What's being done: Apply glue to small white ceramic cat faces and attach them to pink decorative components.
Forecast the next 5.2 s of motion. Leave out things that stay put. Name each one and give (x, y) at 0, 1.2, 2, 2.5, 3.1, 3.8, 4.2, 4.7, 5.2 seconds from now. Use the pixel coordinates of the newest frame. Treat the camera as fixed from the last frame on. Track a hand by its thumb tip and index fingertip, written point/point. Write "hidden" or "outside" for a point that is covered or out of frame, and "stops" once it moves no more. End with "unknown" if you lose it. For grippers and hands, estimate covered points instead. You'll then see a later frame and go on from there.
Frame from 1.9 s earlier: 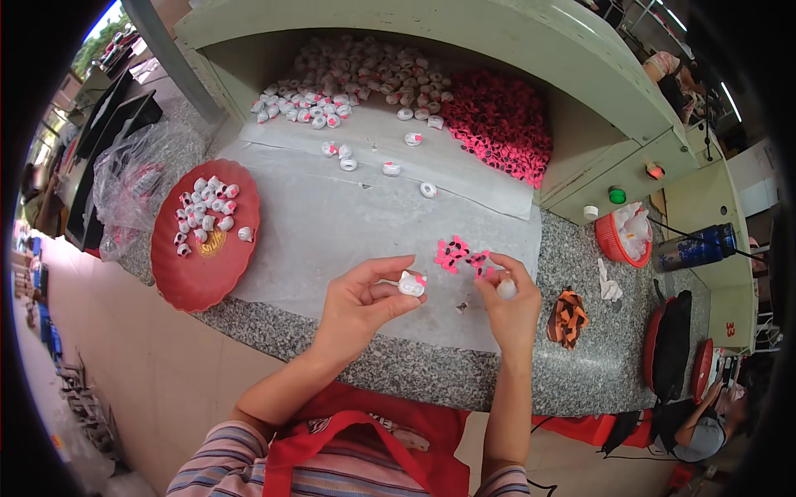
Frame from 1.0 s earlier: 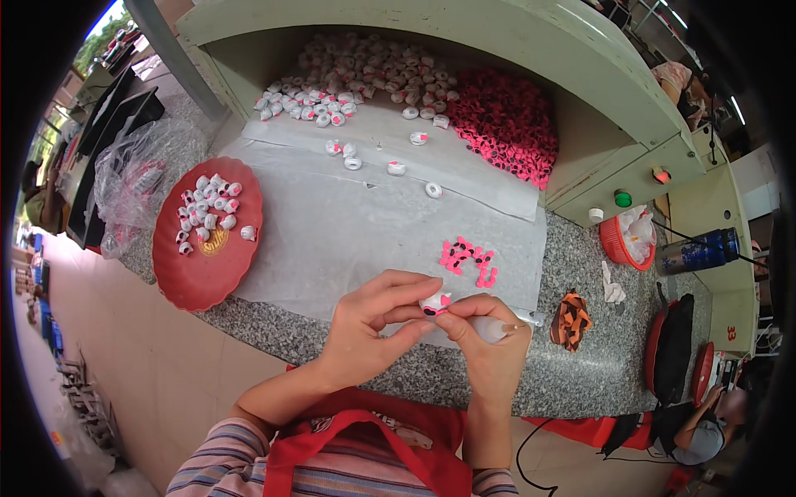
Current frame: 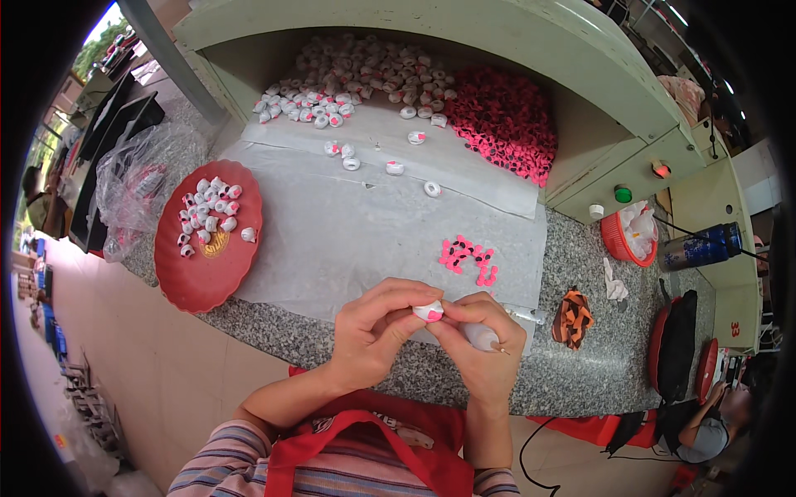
translucent glue bottle: (481, 337) (479, 338) (449, 321) (451, 307) (488, 361) (472, 370) (472, 373) (480, 373) (479, 374)
white ceramic cat face: (428, 309) (433, 321) (404, 304) hidden hidden hidden hidden hidden hidden
white ceramic cat face: (351, 164) (351, 164) (351, 164) (348, 160) (416, 285) stops
left hand: (422, 318)/(433, 297) (420, 334)/(423, 308) (390, 315)/(395, 295) (339, 170)/(342, 147) (414, 302)/(421, 265) (407, 309)/(415, 273) (408, 309)/(415, 273) (409, 310)/(416, 272) (407, 305)/(415, 262)
right hand: (432, 326)/(444, 309) (424, 338)/(445, 312) (406, 312)/(414, 293) (425, 306)/(448, 270) (462, 359)/(493, 335) (451, 363)/(475, 344) (449, 365)/(472, 347) (459, 362)/(479, 346) (458, 366)/(476, 350)

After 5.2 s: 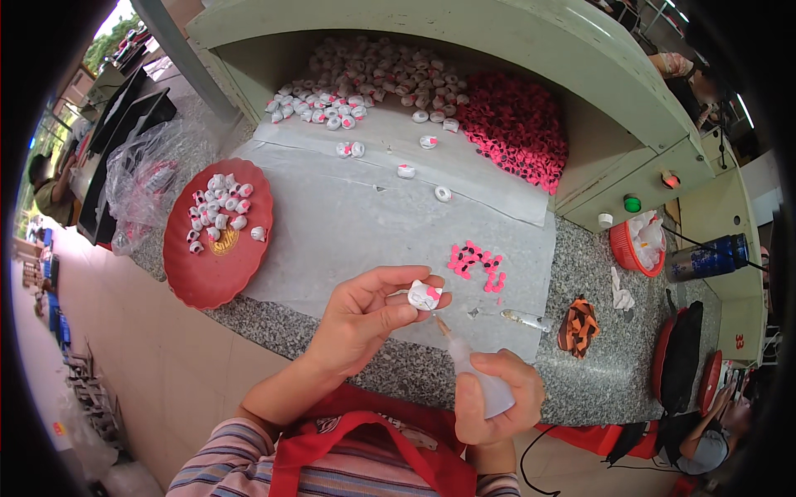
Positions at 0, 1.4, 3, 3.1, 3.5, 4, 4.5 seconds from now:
translucent glue bottle: (484, 380) (484, 282) (483, 344) (483, 344) (478, 335) (492, 336) (481, 330)
white ceramic cat face: (424, 296) (403, 279) (434, 311) (435, 310) (431, 296) (442, 326) (433, 318)
small pink and black piece: hidden hidden (441, 318) (441, 317) (439, 300) hidden hidden
left hand: (415, 310)/(424, 267) (396, 293)/(402, 255) (428, 321)/(437, 302) (428, 321)/(437, 301) (423, 302)/(431, 278) (433, 341)/(436, 307) (427, 330)/(425, 305)
right hand: (463, 371)/(482, 356) (469, 281)/(476, 271) (442, 326)/(452, 308) (441, 326)/(451, 308) (439, 312)/(454, 294) (444, 331)/(454, 313) (437, 323)/(441, 306)

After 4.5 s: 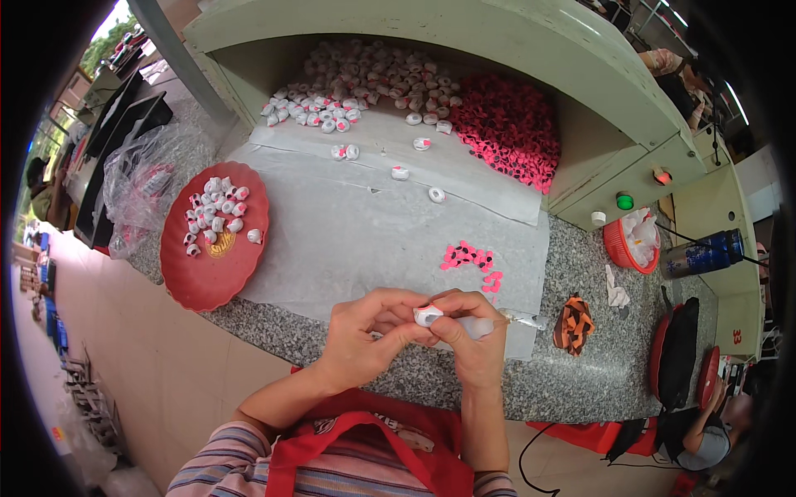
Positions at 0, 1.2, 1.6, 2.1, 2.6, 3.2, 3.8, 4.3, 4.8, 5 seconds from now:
translucent glue bottle: (476, 327) (531, 363) (512, 346) (552, 362) (569, 373) (623, 309) (557, 387) (563, 413) (603, 376) (589, 389)
white ceramic cat face: (428, 316) (501, 330) (495, 314) stops
small pink and black piece: hidden hidden hidden (517, 350) (522, 347) (590, 273) (597, 241) stops
orange and brown striped cloth: (572, 324) (572, 324) (572, 324) (572, 324) (572, 324) (572, 324) (511, 369) (502, 402) (580, 354) (555, 360)
left hand: (422, 327)/(420, 303) (453, 327)/(464, 276) (476, 349)/(499, 294) (486, 375)/(533, 354) (489, 366)/(524, 297) (477, 343)/(505, 297) (517, 375)/(535, 354) (483, 420)/(468, 413) (485, 324)/(486, 301) (512, 353)/(521, 328)
right hand: (432, 320)/(436, 304) (490, 341)/(510, 328) (494, 330)/(510, 309) (542, 345)/(533, 338) (548, 355)/(550, 345) (612, 292)/(618, 282) (528, 368)/(538, 361) (535, 393)/(552, 397) (596, 349)/(615, 342) (586, 368)/(586, 353)

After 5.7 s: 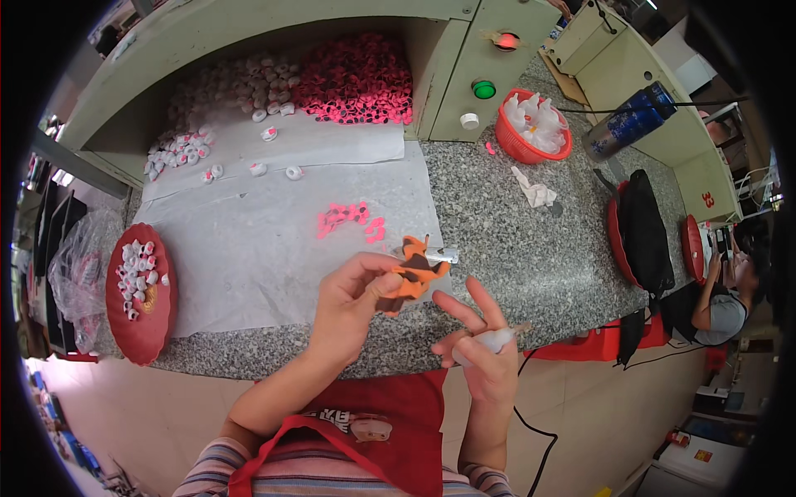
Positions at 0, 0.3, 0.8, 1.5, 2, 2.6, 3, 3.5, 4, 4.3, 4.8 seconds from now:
translucent glue bottle: (488, 344) (476, 358) (396, 349) (443, 358) (371, 346) (366, 413) (370, 413) stops
orange and brown striped cloth: (412, 273) (433, 293) (407, 306) (457, 205) (533, 152) stops
flat metal blade: (442, 255) (442, 255) (442, 255) (442, 255) (442, 255) (397, 333) (372, 374) (368, 371) stops
left hand: (394, 278)/(400, 270) (403, 310)/(409, 292) (380, 309)/(388, 298) (415, 222)/(404, 164) (371, 323)/(398, 313) (367, 374)/(388, 381) (372, 373)/(389, 380) (375, 377)/(389, 379) (375, 377)/(387, 376) stops
right hand: (468, 333)/(470, 286) (464, 356)/(461, 281) (363, 363)/(359, 326) (426, 359)/(429, 329) (400, 346)/(405, 327) (430, 358)/(426, 351) (411, 378)/(394, 373) (407, 374)/(392, 371) (405, 377)/(390, 374) (405, 376)/(390, 373) (408, 372)/(392, 369)

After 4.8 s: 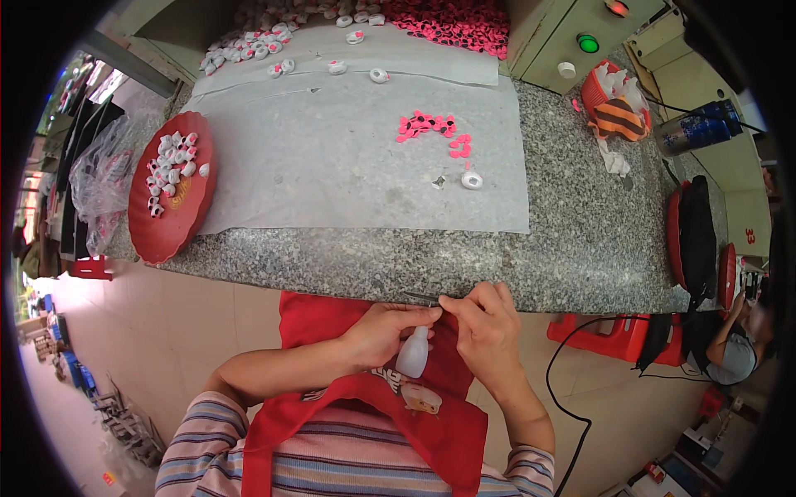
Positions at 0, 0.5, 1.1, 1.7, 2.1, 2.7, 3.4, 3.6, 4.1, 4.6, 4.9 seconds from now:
translucent glue bottle: (413, 353) (479, 297) (570, 204) (499, 123) (467, 173) (456, 184) (450, 190) (451, 187) (460, 184) stops
white ceramic cat face: (471, 180) (471, 180) (483, 189) (399, 126) (387, 122) (388, 124) stops
flat metal blade: (420, 297) hidden hidden hidden hidden (584, 106) stops
left hand: (432, 309)/(438, 312) (433, 309)/(439, 306) (483, 202)/(476, 177) (403, 143)/(398, 98) (384, 134)/(379, 98) (385, 136)/(381, 101) (387, 134)/(384, 101) (386, 136)/(386, 102) (385, 140)/(380, 102) (383, 134)/(391, 107) unknown
right hand: (463, 309)/(449, 301) (531, 255)/(549, 226) (544, 205)/(555, 177) (483, 123)/(498, 98) (440, 181)/(465, 139) (425, 188)/(447, 143) (420, 193)/(438, 146) (422, 189)/(438, 145) (432, 183)/(446, 145) stops

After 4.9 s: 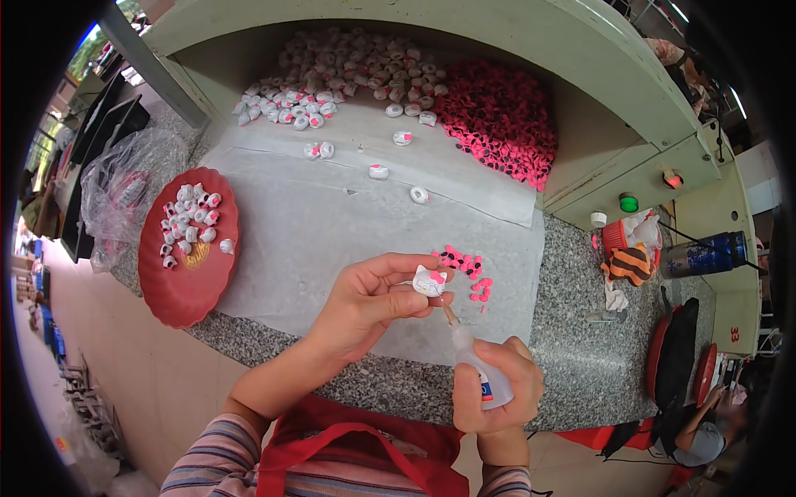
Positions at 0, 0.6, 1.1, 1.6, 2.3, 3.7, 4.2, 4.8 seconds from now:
translucent glue bottle: (484, 375) (486, 376) (484, 379) (531, 346) (497, 296) (501, 326) (497, 323) (491, 323)
white ceramic cat face: (429, 282) (428, 281) (430, 283) (424, 278) (423, 270) (446, 297) (445, 300) (443, 293)
right hand: (458, 360)/(481, 340) (462, 358)/(483, 342) (459, 363)/(479, 347) (521, 337)/(537, 316) (484, 297)/(493, 288) (462, 308)/(473, 304) (456, 312)/(468, 306) (449, 312)/(459, 290)

